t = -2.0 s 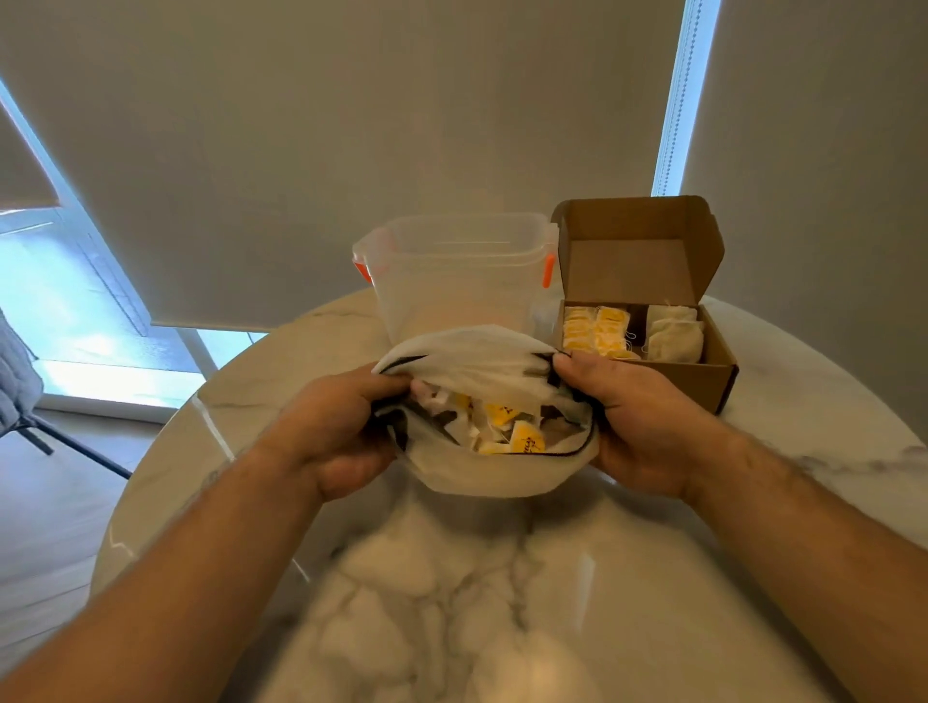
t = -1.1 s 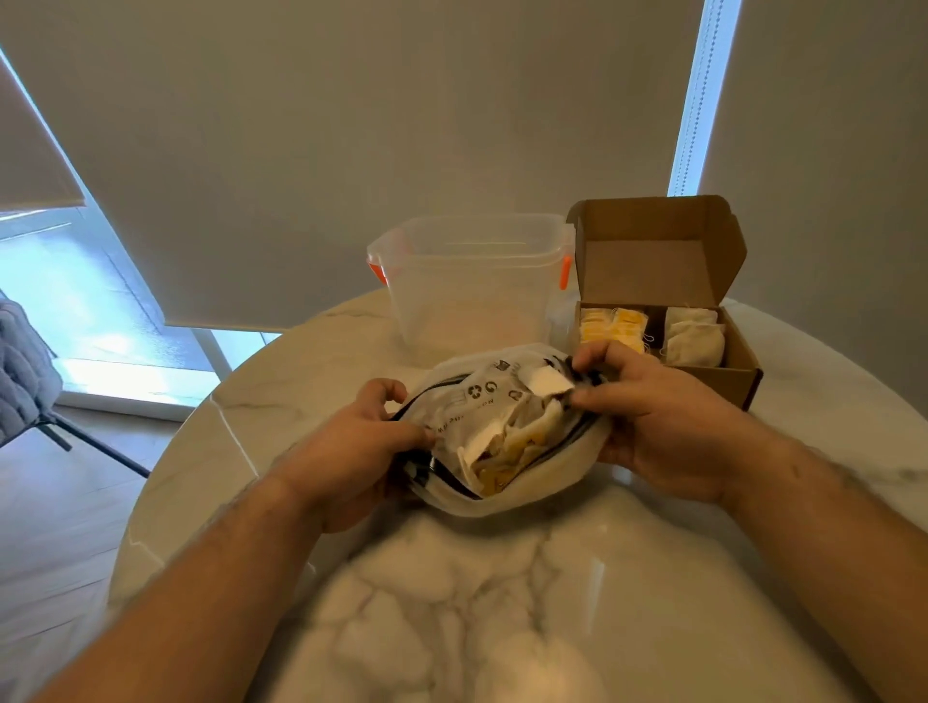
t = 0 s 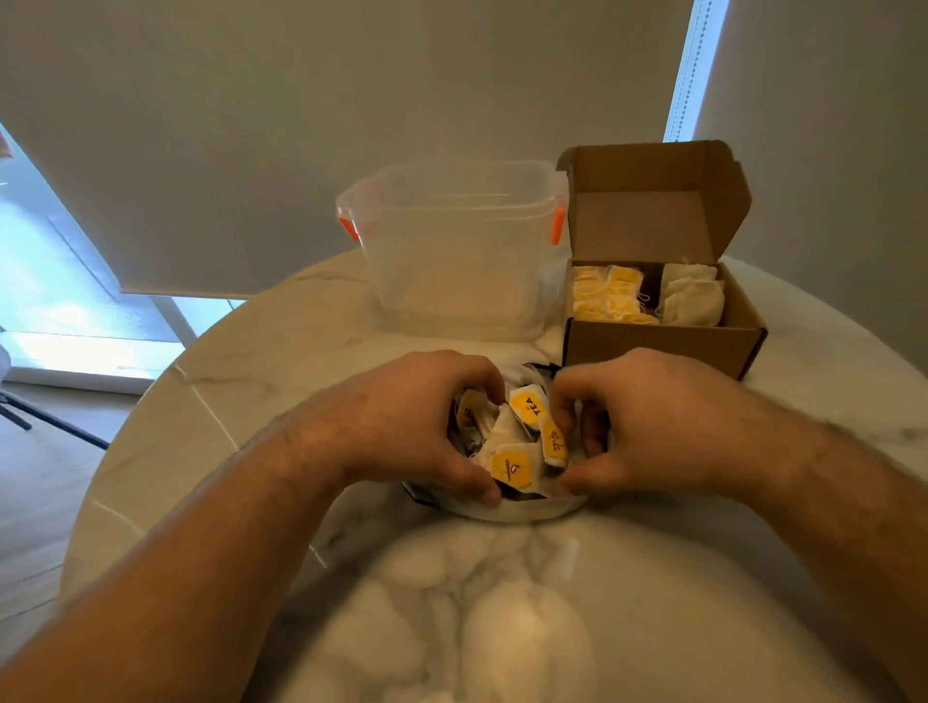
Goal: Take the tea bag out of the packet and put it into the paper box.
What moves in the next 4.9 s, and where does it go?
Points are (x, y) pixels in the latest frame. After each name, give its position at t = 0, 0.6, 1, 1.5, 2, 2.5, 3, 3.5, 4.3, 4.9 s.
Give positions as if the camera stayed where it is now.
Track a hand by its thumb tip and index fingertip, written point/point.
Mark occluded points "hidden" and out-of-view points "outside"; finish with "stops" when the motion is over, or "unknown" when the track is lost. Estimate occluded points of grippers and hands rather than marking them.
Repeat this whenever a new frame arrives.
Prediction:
white plastic zip packet: (500, 457) (528, 430) stops
tea bag with yellow tag: (551, 435) (569, 367) (605, 294) (663, 253) (671, 296) (704, 305) (706, 311) stops
tea bag with yellow tag: (528, 406) (528, 406) (528, 406) (528, 406) (528, 406) (528, 406) (528, 406) (528, 406) (528, 406) (536, 376)
left hand: (504, 499)/(509, 393) (553, 376)/(537, 318) (603, 313)/(588, 300) (603, 290)/(603, 274) (593, 314)/(596, 303) (592, 317)/(594, 306) (591, 314)/(591, 305) (590, 315)/(590, 307) (563, 338)/(568, 336) (526, 363)/(540, 350)
right hand: (547, 492)/(561, 435) (572, 372)/(569, 321) (636, 302)/(600, 275) (687, 245)/(680, 235) (683, 284)/(682, 286) (693, 308)/(689, 298) (698, 342)/(682, 352) (703, 316)/(699, 295) (692, 290)/(690, 288) (542, 391)/(544, 374)

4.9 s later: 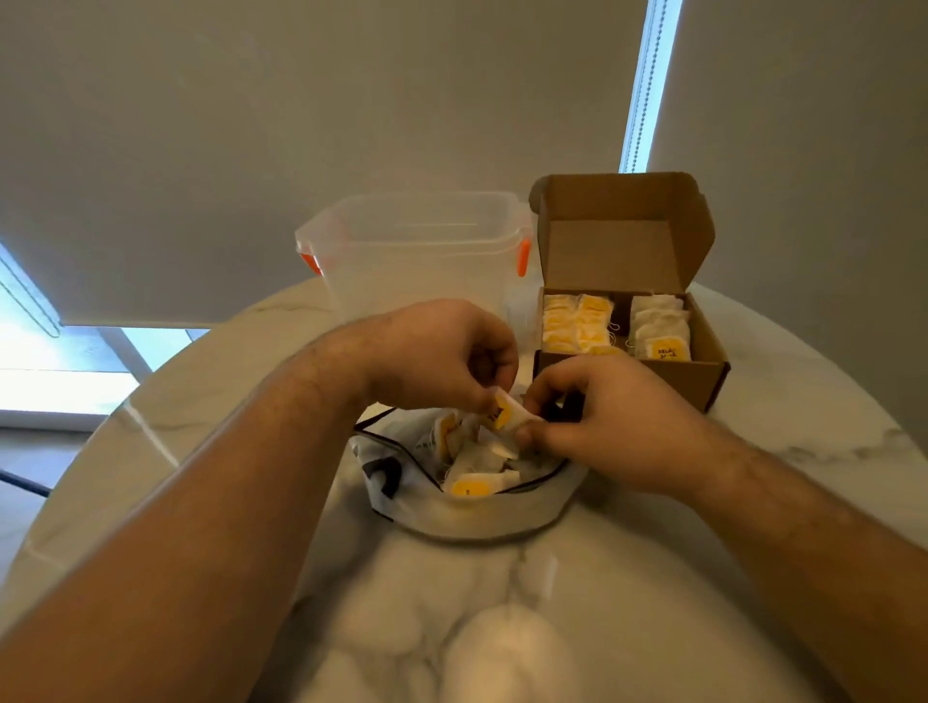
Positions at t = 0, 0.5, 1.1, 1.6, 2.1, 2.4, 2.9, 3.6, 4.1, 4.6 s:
tea bag with yellow tag: (508, 413) (554, 358) (631, 300) (669, 346) (664, 354) (659, 353) (656, 342) stops
left hand: (498, 402)/(511, 388) (559, 358)/(560, 337) (576, 342)/(569, 314) (554, 341)/(562, 328) (551, 347)/(562, 334) (552, 344)/(561, 333) (558, 345)/(562, 336) (557, 347)/(561, 336) (556, 345)/(561, 332) (493, 447)/(506, 419)
right hand: (515, 430)/(516, 412) (570, 349)/(564, 340) (642, 290)/(641, 275) (669, 341)/(659, 328) (677, 357)/(665, 352) (672, 349)/(664, 347) (654, 341)/(671, 330) (650, 350)/(641, 272) (654, 322)/(651, 263) (544, 454)/(522, 435)

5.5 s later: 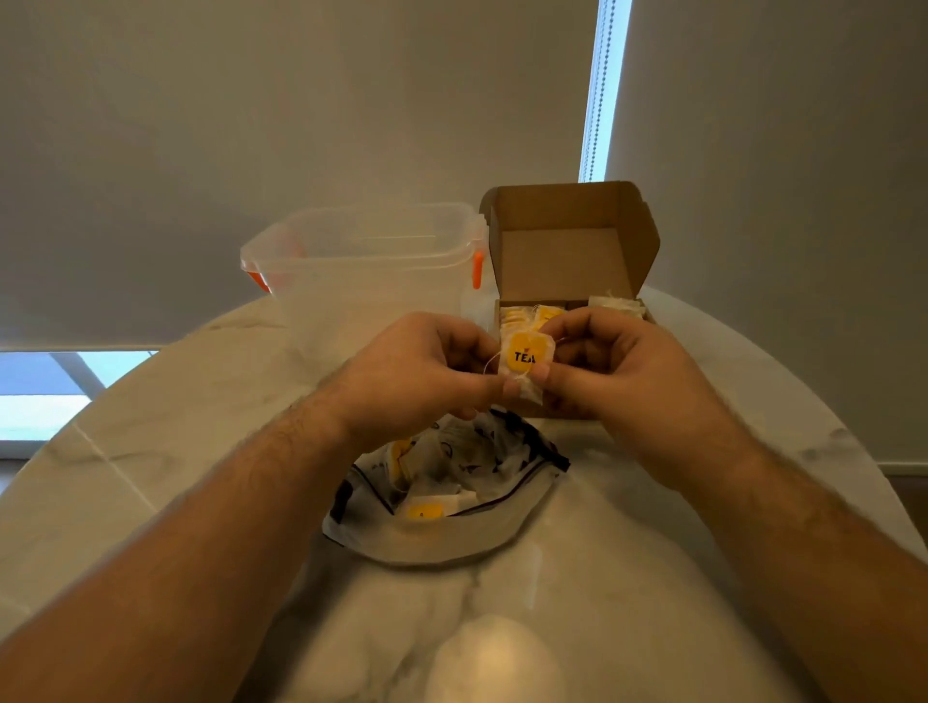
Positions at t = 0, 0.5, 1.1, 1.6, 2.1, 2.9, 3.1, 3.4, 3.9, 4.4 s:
tea bag with yellow tag: (526, 364) (627, 335) (618, 354) stops
tea bag with yellow tag: (434, 506) (434, 506) (434, 506) (434, 506) (434, 506) (427, 506) (441, 448) (474, 417) (493, 433) (568, 306)
left hand: (527, 391)/(518, 375) (515, 370)/(520, 351) (505, 369)/(516, 353) (507, 369)/(516, 355) (455, 413)/(465, 410) (425, 477)/(435, 463) (420, 419)/(437, 415) (454, 399)/(450, 397) (460, 417)/(450, 418) (474, 392)/(467, 381)
right hand: (535, 370)/(535, 338) (630, 321)/(627, 308) (630, 360)/(614, 335) (626, 355)/(627, 342) (497, 416)/(490, 408) (433, 515)/(433, 485) (452, 457)/(453, 435) (479, 429)/(475, 387) (492, 410)/(492, 401) (588, 293)/(582, 284)

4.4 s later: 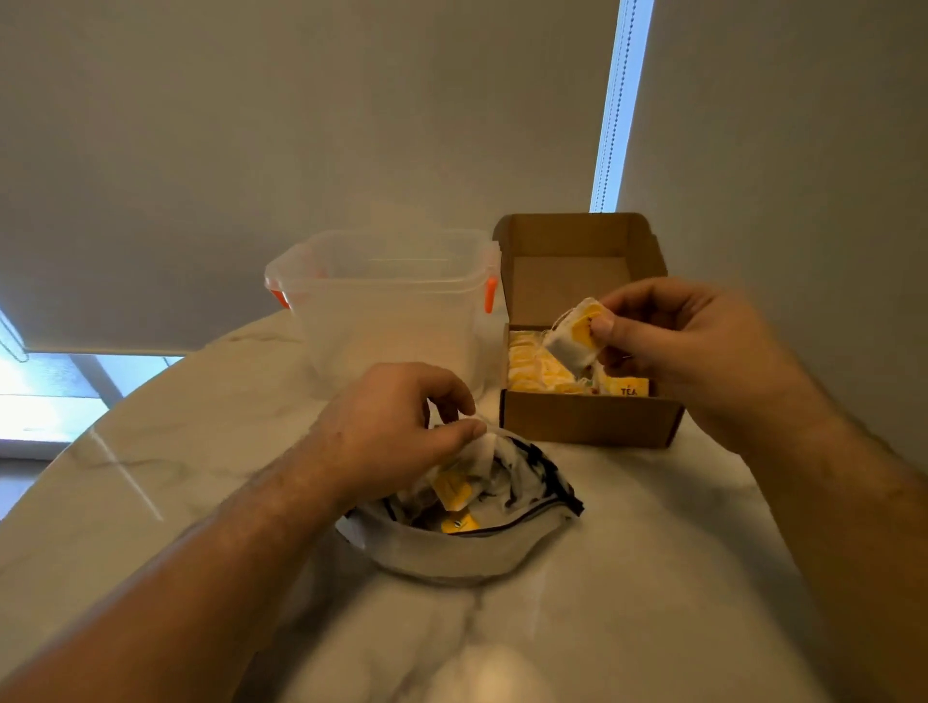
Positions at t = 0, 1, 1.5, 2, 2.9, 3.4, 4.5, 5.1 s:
tea bag with yellow tag: (577, 335) (632, 385) (629, 388) (628, 389) (629, 389) (629, 389) hidden hidden
tea bag with yellow tag: hidden hidden hidden hidden hidden (466, 465) (545, 369) (587, 335)
left hand: (483, 415)/(477, 403) (526, 390)/(531, 380) (522, 390)/(526, 379) (523, 387)/(528, 377) (479, 418)/(504, 411) (466, 461)/(483, 444) (550, 358)/(559, 358) (546, 365)/(544, 345)
right hand: (597, 324)/(592, 314) (634, 381)/(638, 363) (630, 383)/(633, 394) (635, 399)/(644, 406) (628, 372)/(611, 354) (471, 483)/(482, 418) (541, 395)/(541, 354) (613, 321)/(609, 313)

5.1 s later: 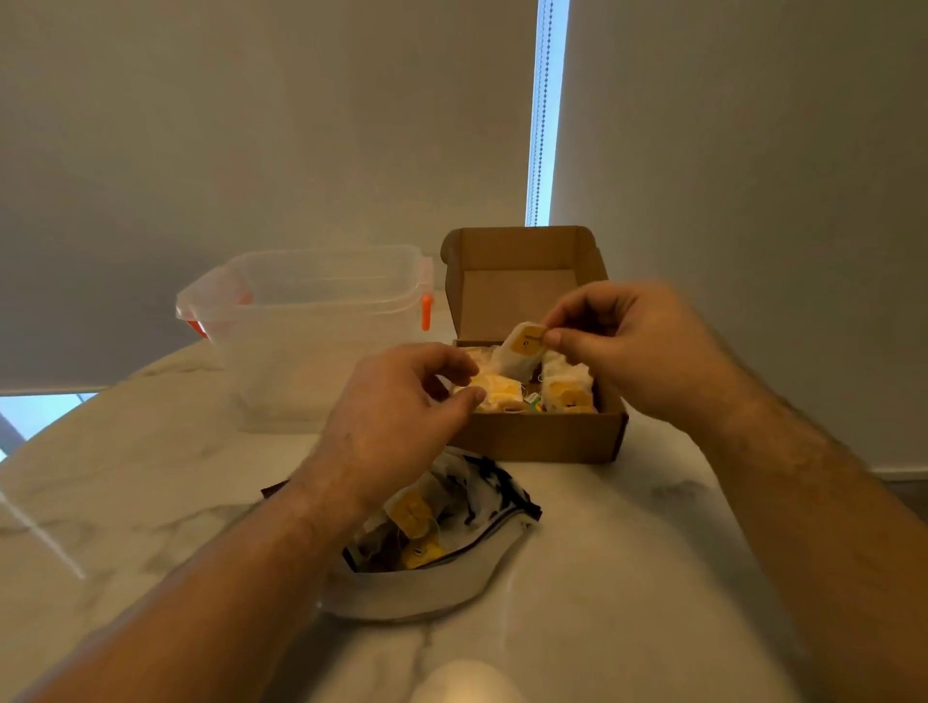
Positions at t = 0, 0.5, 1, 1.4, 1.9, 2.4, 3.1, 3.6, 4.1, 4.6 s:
tea bag with yellow tag: (521, 351) (569, 389) (567, 398) stops
tea bag with yellow tag: (410, 513) (410, 513) (410, 513) (410, 513) (412, 521) (430, 478) (512, 384) (533, 382) (543, 398) (535, 395)
left hand: (484, 382)/(482, 362) (471, 398)/(479, 390) (473, 400)/(479, 391) (462, 398)/(474, 384) (410, 544)/(420, 496) (406, 458)/(441, 442) (503, 365)/(492, 333) (496, 423)/(484, 395) (491, 416)/(477, 404) (491, 416)/(480, 404)
right hand: (546, 334)/(541, 327) (582, 378)/(578, 368) (573, 402)/(561, 386) (532, 386)/(525, 378) (430, 527)/(422, 490) (429, 496)/(442, 467) (518, 367)/(508, 348) (545, 364)/(538, 362) (551, 385)/(546, 380) (546, 374)/(540, 369)

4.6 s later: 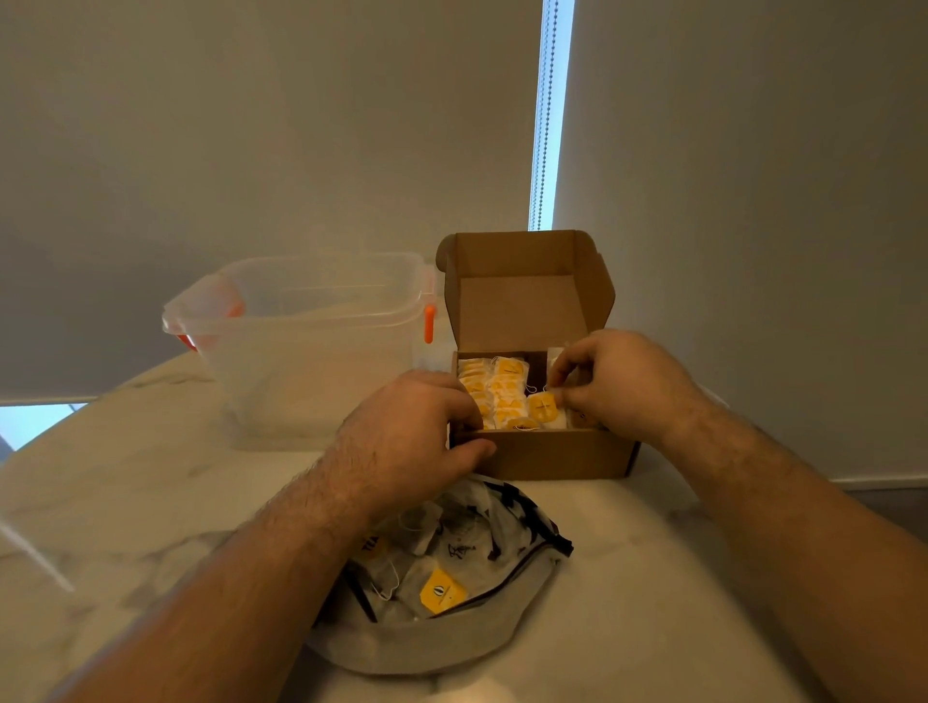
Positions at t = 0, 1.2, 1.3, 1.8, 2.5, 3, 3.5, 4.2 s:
tea bag with yellow tag: (416, 528) (393, 523) (402, 515) (430, 473) (514, 391) (543, 404) (535, 403) (543, 400)
tea bag with yellow tag: (441, 590) (441, 590) (441, 590) (441, 590) (441, 590) (441, 590) (441, 590) (426, 607)
left hand: (499, 435)/(486, 422) (402, 544)/(398, 478) (396, 522)/(409, 474) (419, 488)/(431, 465) (463, 456)/(466, 448) (475, 435)/(475, 422) (474, 436)/(476, 421) (387, 548)/(369, 544)
right hand: (554, 389)/(549, 383) (451, 543)/(432, 515) (453, 541)/(425, 492) (459, 478)/(442, 459) (533, 378)/(528, 363) (541, 387)/(533, 376) (532, 417)/(536, 401) (427, 615)/(400, 574)

